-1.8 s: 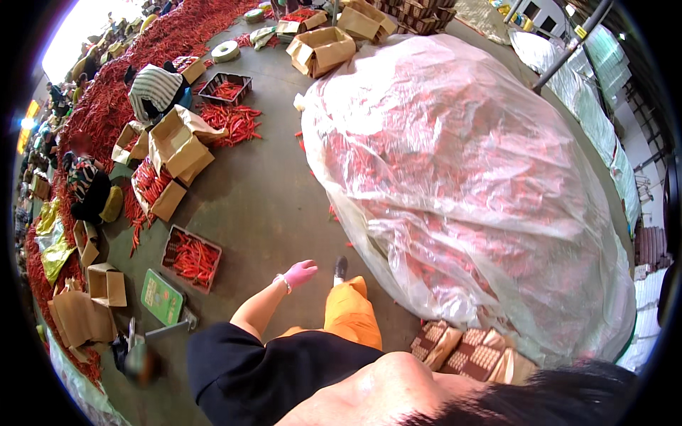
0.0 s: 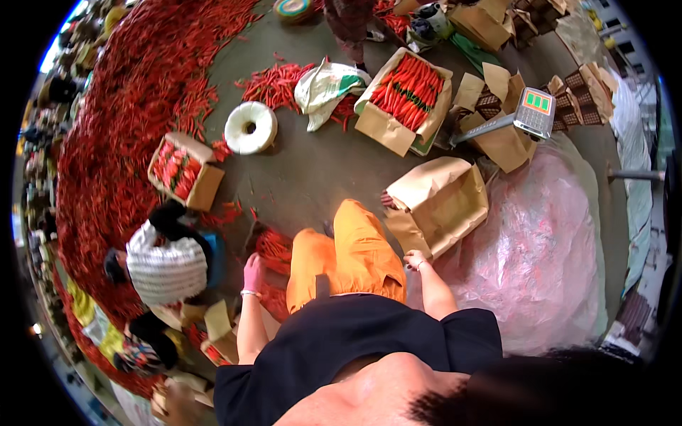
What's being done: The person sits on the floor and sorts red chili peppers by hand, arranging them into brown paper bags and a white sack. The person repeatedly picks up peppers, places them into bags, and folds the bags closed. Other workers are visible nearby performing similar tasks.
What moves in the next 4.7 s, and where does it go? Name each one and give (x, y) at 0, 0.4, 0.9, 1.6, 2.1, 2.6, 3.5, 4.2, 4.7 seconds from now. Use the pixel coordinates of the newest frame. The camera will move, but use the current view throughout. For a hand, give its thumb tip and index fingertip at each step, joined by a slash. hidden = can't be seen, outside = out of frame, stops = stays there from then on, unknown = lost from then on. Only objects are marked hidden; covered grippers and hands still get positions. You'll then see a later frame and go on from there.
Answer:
white woven sack with green print: (325, 89) (325, 89) (325, 89) (325, 89) (324, 93) (286, 79) (248, 41) (246, 69) (255, 34)
pink glove with yellow cuff: (388, 200) (388, 200) (388, 200) (378, 186) (437, 253) hidden hidden hidden hidden
left hand: (259, 258)/(261, 256) (239, 135)/(241, 134) (293, 105)/(298, 97) (308, 105)/(315, 100) (304, 69)/(303, 70) (205, 35)/(211, 46) (243, 56)/(242, 52) (232, 66)/(238, 66) (208, 19)/(227, 18)
right hand: (403, 257)/(404, 256) (353, 167)/(355, 166) (337, 169)/(340, 170) (368, 187)/(374, 186) (430, 252)/(438, 254) (332, 149)/(334, 153) (224, 74)/(227, 69) (255, 98)/(271, 92) (278, 84)/(293, 84)

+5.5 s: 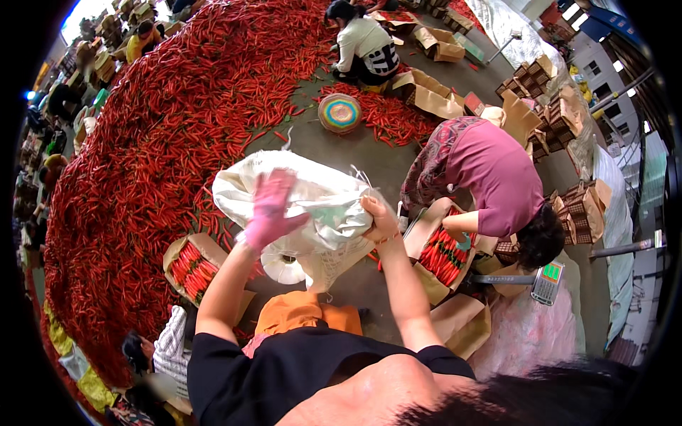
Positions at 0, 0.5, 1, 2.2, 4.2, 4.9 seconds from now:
white woven sack with green print: (307, 211) (370, 250) (343, 250) (336, 245) (342, 244) (341, 257)
left hand: (298, 206)/(292, 181) (354, 205)/(356, 211) (331, 281)/(339, 270) (320, 216)/(330, 212) (309, 230)/(318, 234) (315, 237)/(316, 235)
right hand: (363, 197)/(349, 193) (361, 236)/(375, 227) (399, 267)/(409, 267) (378, 267)/(379, 247) (392, 265)/(403, 247) (365, 257)/(391, 244)

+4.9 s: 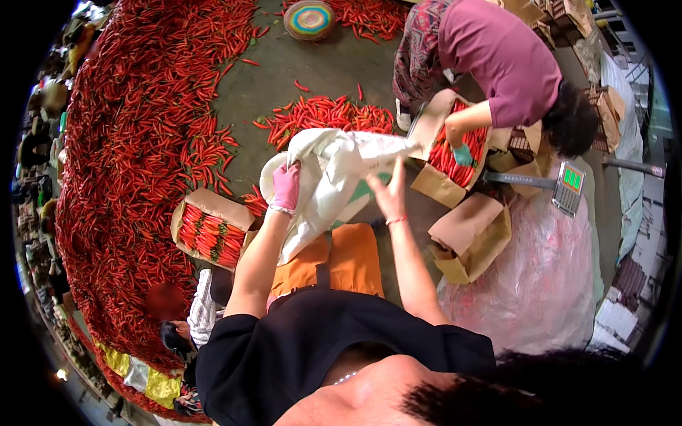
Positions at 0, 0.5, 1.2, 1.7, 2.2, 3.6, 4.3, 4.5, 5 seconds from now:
white woven sack with green print: (336, 181) (314, 194) (294, 195) (295, 182) (289, 208) (401, 256) (411, 208) stops
left hand: (301, 165)/(303, 162) (207, 171)/(201, 155) (220, 162)/(251, 162) (296, 180)/(296, 164) (201, 168)/(225, 171) (396, 212)/(396, 209) (330, 158)/(331, 152) (357, 137)/(360, 131) (401, 148)/(406, 143)
right hand: (362, 178)/(391, 156) (380, 240)/(358, 228) (361, 213)/(359, 195) (336, 163)/(333, 147) (355, 232)/(353, 220) (411, 243)/(411, 245) (383, 186)/(384, 185) (390, 158)/(399, 157) (390, 153)/(399, 151)

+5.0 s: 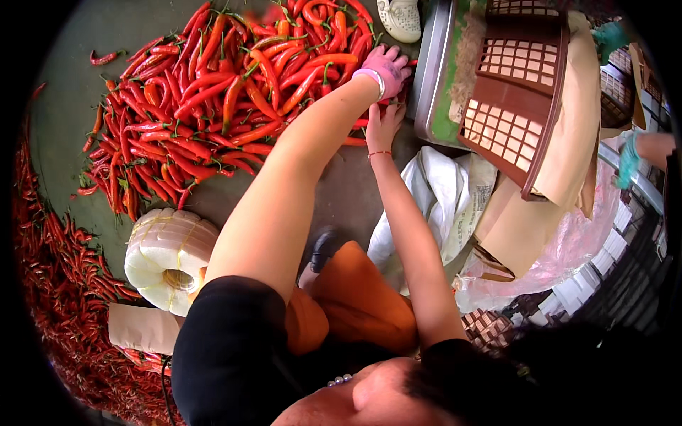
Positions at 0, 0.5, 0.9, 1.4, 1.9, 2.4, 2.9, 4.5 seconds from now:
large bunch of red chili peppers: (224, 96) (224, 96) (224, 96) (224, 96) (224, 96) (221, 97) (216, 95) (318, 196)
left hand: (396, 84)/(405, 69) (334, 138)/(337, 124) (324, 211)/(343, 196) (378, 231)/(392, 217) (117, 142)/(103, 132) (136, 109)/(117, 102) (130, 123)/(135, 105) (292, 187)/(298, 131)
right hand: (371, 104)/(393, 92) (361, 151)/(360, 137) (361, 152)/(374, 139) (463, 197)/(469, 193) (351, 143)/(373, 133) (287, 67)/(316, 34) (275, 77)/(314, 33) (318, 245)/(337, 201)

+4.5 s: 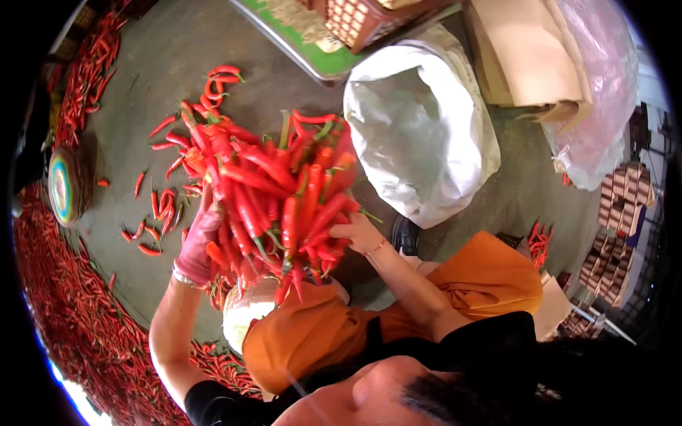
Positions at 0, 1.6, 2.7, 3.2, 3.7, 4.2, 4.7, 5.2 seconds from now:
white woven sack with green print: (419, 128) (477, 118) (452, 113) stops
large bunch of red chili peppers: (279, 197) (464, 126) (464, 126) (464, 126) (464, 126) (464, 126) hidden hidden
handful of red chili peppers: hidden (298, 201) (298, 201) (295, 202) (281, 215) (282, 198) (488, 118) (444, 115)
left hand: (221, 204)/(229, 174) (441, 86)/(445, 85) (174, 229)/(168, 224) (234, 254)/(215, 246) (271, 220)/(253, 210) (287, 218)/(282, 189) (495, 105)/(488, 97) (400, 160)/(415, 139)
right hand: (330, 232)/(325, 189) (526, 165)/(532, 163) (375, 184)/(382, 160) (317, 157)/(310, 128) (285, 229)/(284, 189) (291, 232)/(289, 187) (492, 120)/(489, 98) (472, 147)/(480, 132)

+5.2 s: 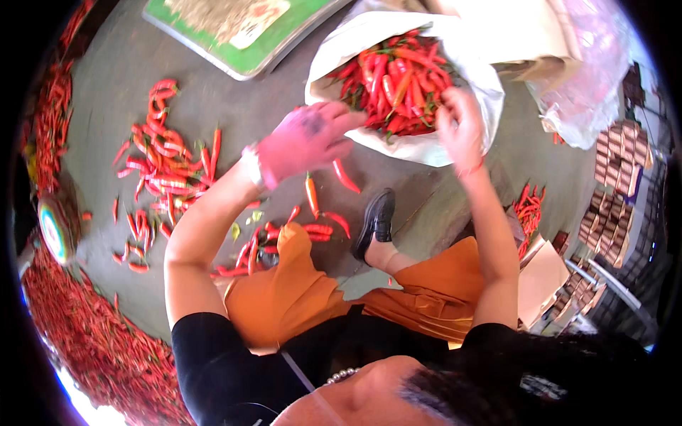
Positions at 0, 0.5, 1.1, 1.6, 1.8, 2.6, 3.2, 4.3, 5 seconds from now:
roll of white plastic twine: (238, 313) (238, 313) (248, 341) (262, 354) (240, 360) stops
cluster of red chili peppers: (165, 165) (165, 165) (165, 165) (165, 165) (165, 165) (165, 165) (165, 165) (165, 165) (202, 200)
left hand: (339, 147)/(354, 119) (332, 226)/(344, 220) (231, 312)/(224, 305) (237, 322)/(228, 322) (200, 281)/(201, 298) (209, 258)/(194, 267) (123, 234)/(113, 241) (114, 179)/(99, 175) (173, 184)/(161, 170)
right hand: (431, 117)/(440, 98) (309, 129)/(315, 106) (281, 269)/(279, 266) (226, 257)/(219, 264) (231, 252)/(221, 255) (240, 213)/(228, 214) (226, 94)/(224, 91) (220, 68)/(225, 67) (187, 165)/(168, 151)

